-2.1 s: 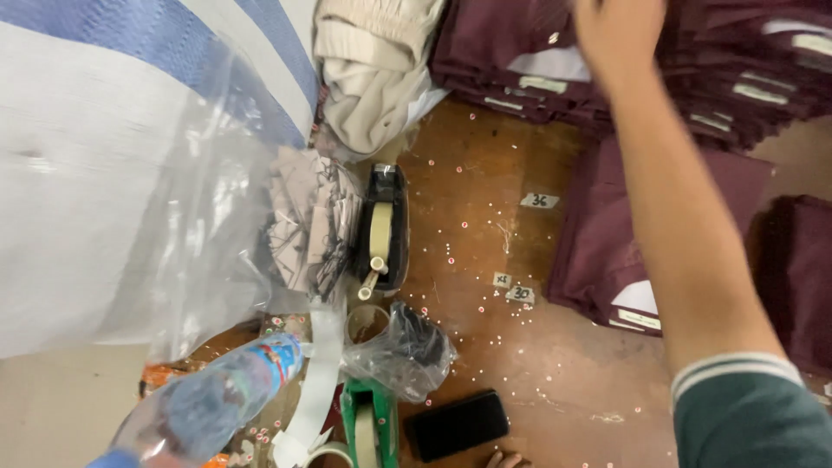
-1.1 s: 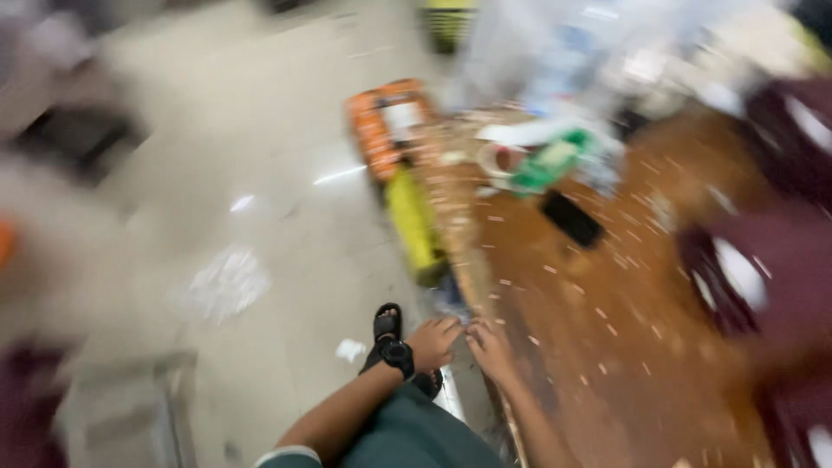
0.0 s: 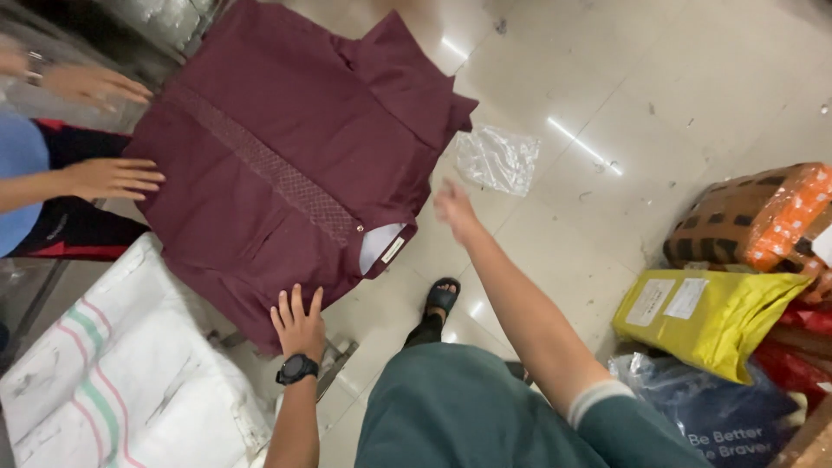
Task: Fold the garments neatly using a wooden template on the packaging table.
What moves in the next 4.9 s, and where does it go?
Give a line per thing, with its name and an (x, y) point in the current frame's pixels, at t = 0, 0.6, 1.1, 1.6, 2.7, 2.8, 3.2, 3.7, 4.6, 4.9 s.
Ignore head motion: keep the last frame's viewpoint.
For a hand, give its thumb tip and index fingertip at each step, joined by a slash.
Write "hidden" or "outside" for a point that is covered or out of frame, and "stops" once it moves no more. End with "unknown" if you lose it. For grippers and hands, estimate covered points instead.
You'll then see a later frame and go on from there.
maroon shirt with patterned placket: (286, 175) (366, 181) (701, 467) outside outside outside outside stops
left hand: (312, 313)/(318, 290) (401, 255)/(425, 248) (765, 455)/(768, 455) outside outside outside outside outside outside outside
right hand: (435, 195)/(444, 184) (559, 232)/(566, 236) outside outside outside outside outside outside outside outside

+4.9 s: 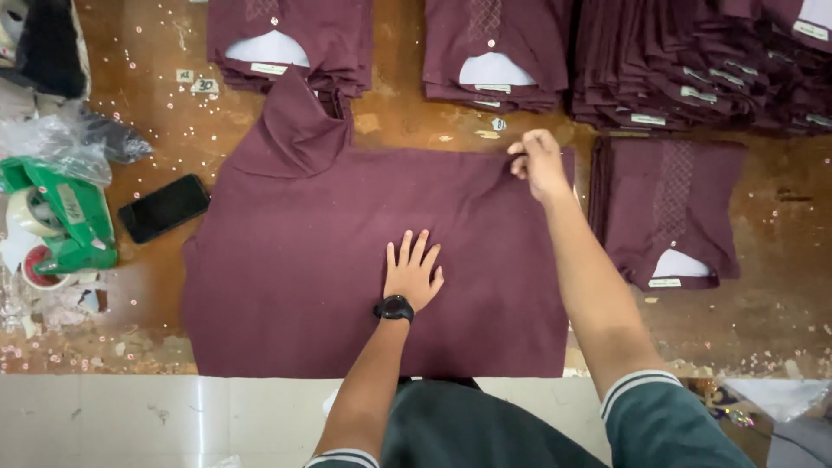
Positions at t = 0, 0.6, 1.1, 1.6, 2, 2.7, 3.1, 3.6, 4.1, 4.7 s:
maroon shirt with patterned placket: (377, 254) (377, 254) (377, 254) (377, 254) (377, 254) (377, 254) (377, 254) (377, 254) (377, 254) (368, 323)
wooden folding template board: (561, 255) (574, 238) (583, 225) (577, 237) (624, 242) (452, 309) (283, 303) (259, 277) (257, 259) (257, 259)
left hand: (441, 271)/(440, 248) (440, 270)/(439, 247) (443, 277)/(442, 254) (471, 321)/(478, 294) (472, 325)/(481, 299) (266, 354)/(259, 341) (181, 364)/(173, 344) (159, 328)/(148, 305) (247, 374)/(230, 354) (171, 437)/(159, 416)
right hand: (530, 137)/(525, 139) (559, 142)/(569, 107) (581, 259)/(592, 249) (566, 251)/(594, 249) (678, 244)/(693, 242) (485, 279)/(485, 264) (251, 257)/(245, 246) (421, 355)/(435, 340) (458, 376)/(446, 367) (519, 419)/(520, 406)

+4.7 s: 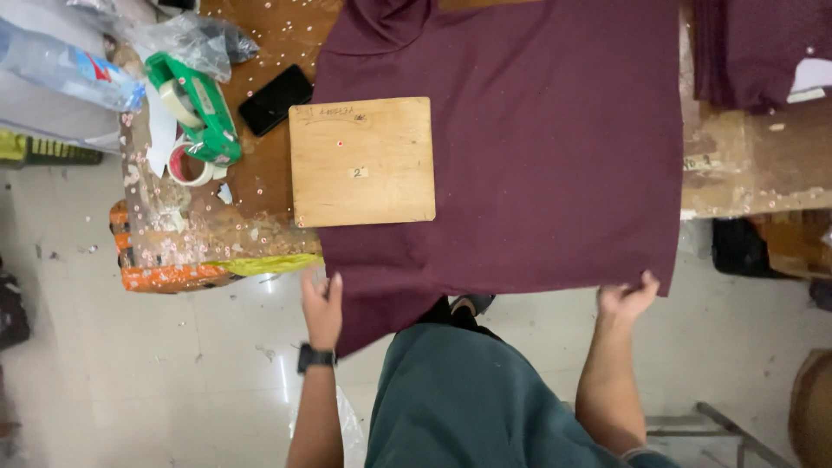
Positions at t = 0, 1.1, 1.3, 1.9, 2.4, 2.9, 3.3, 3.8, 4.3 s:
maroon shirt with patterned placket: (494, 162) (493, 120) (495, 110) (487, 95) (483, 149) stops
left hand: (336, 271)/(319, 261) (429, 173)/(427, 153) (404, 120)/(400, 110) (355, 32)/(348, 39) (359, 164)/(345, 158) (452, 165)/(449, 140) (480, 149)/(470, 143) (707, 44)/(704, 42) (638, 154)/(646, 137)
right hand: (645, 266)/(642, 259) (603, 145)/(623, 129) (641, 99)/(663, 92) (646, 34)/(647, 19) (618, 152)/(633, 135) (530, 156)/(544, 131) (657, 121)/(672, 101) (684, 95)/(692, 72) (665, 100)/(662, 76)

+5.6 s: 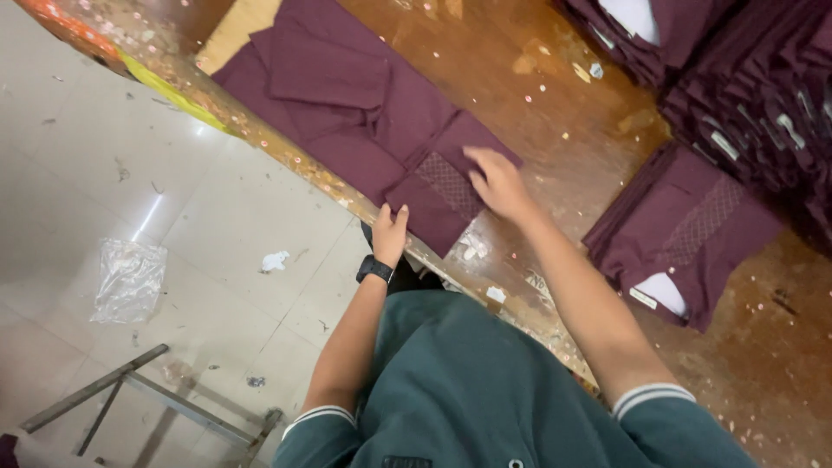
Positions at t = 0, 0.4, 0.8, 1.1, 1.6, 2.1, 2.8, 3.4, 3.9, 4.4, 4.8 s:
maroon shirt with patterned placket: (370, 127) (374, 130) (335, 94) (282, 57) (289, 67) (300, 35) (342, 89) (352, 80) (350, 77) (340, 72) (397, 82)
wooden folding template board: (237, 32) (237, 32) (237, 32) (237, 32) (237, 32) (336, 96) (381, 175) (397, 182) (507, 244) (544, 142) (544, 142)
left hand: (406, 209)/(395, 201) (447, 258)/(434, 218) (396, 191)/(393, 199) (217, 34)/(255, 67) (216, 75)/(219, 90) (238, 132)/(231, 122) (305, 164)/(302, 159) (304, 60)/(304, 48) (281, 86)/(265, 76) (291, 91)/(280, 91) (357, 50)/(359, 31)
right hand: (474, 174)/(465, 150) (489, 217)/(470, 191) (427, 142)/(427, 138) (274, 28)/(287, 30) outside (363, 7)/outside (420, 117)/(428, 96) (393, 185)/(387, 194) (505, 301)/(508, 302) (393, 79)/(418, 79) (439, 115)/(448, 104)

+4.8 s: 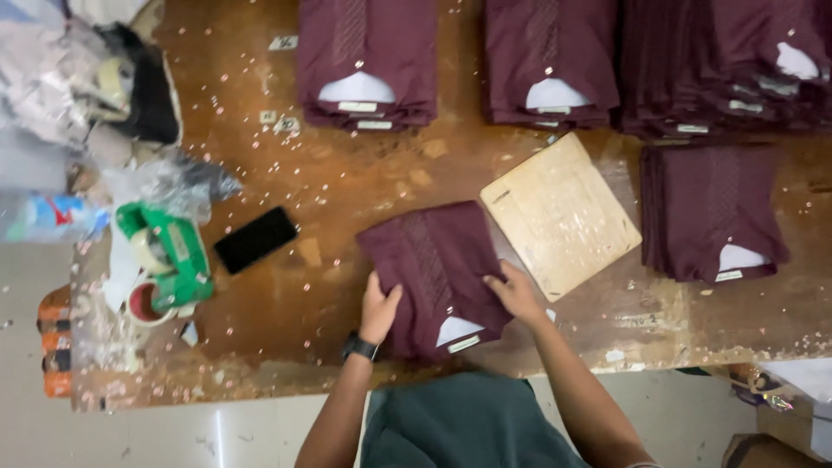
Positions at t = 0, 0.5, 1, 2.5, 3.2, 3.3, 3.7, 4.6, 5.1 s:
maroon shirt with patterned placket: (438, 277) (567, 44) (566, 57) stops
small stack of folded maroon shirts: (712, 212) (712, 212) (712, 212) (740, 239) outside outside outside hidden hidden
left hand: (399, 284)/(385, 264) (519, 66)/(500, 27) (504, 208)/(506, 188) (715, 226)/(697, 216) (751, 2)/outside (729, 13)/outside (748, 85)/(723, 63) (515, 463)/(498, 448) outside
right hand: (486, 276)/(485, 262) (622, 72)/(646, 44) (543, 311)/(554, 295) (758, 250)/(747, 246) outside outside/(829, 28) outside (537, 412)/(528, 396) outside

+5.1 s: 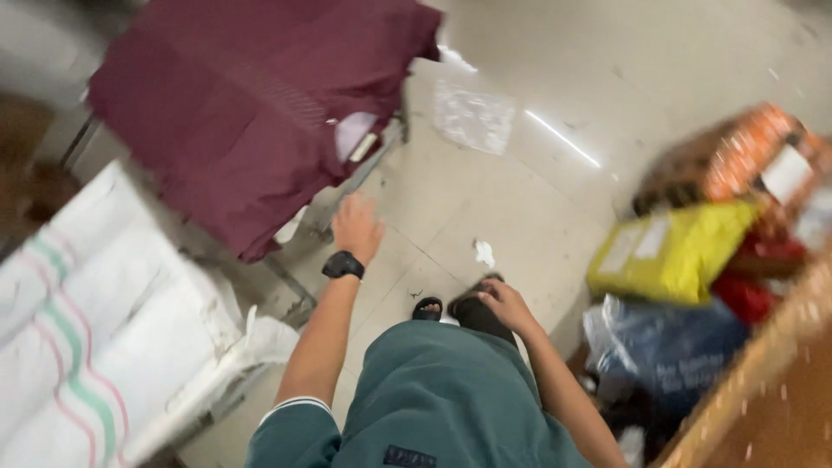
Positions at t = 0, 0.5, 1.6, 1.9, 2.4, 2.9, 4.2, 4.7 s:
maroon shirt with patterned placket: (260, 110) (260, 110) (408, 74) (575, 259) outside outside outside outside
left hand: (380, 224)/(373, 203) (299, 208)/(277, 175) (362, 119)/(372, 107) (542, 237)/(548, 240) outside outside outside outside
right hand: (480, 293)/(483, 281) (423, 95)/(423, 90) (589, 207)/(589, 198) (627, 428)/(653, 430) outside outside outside outside

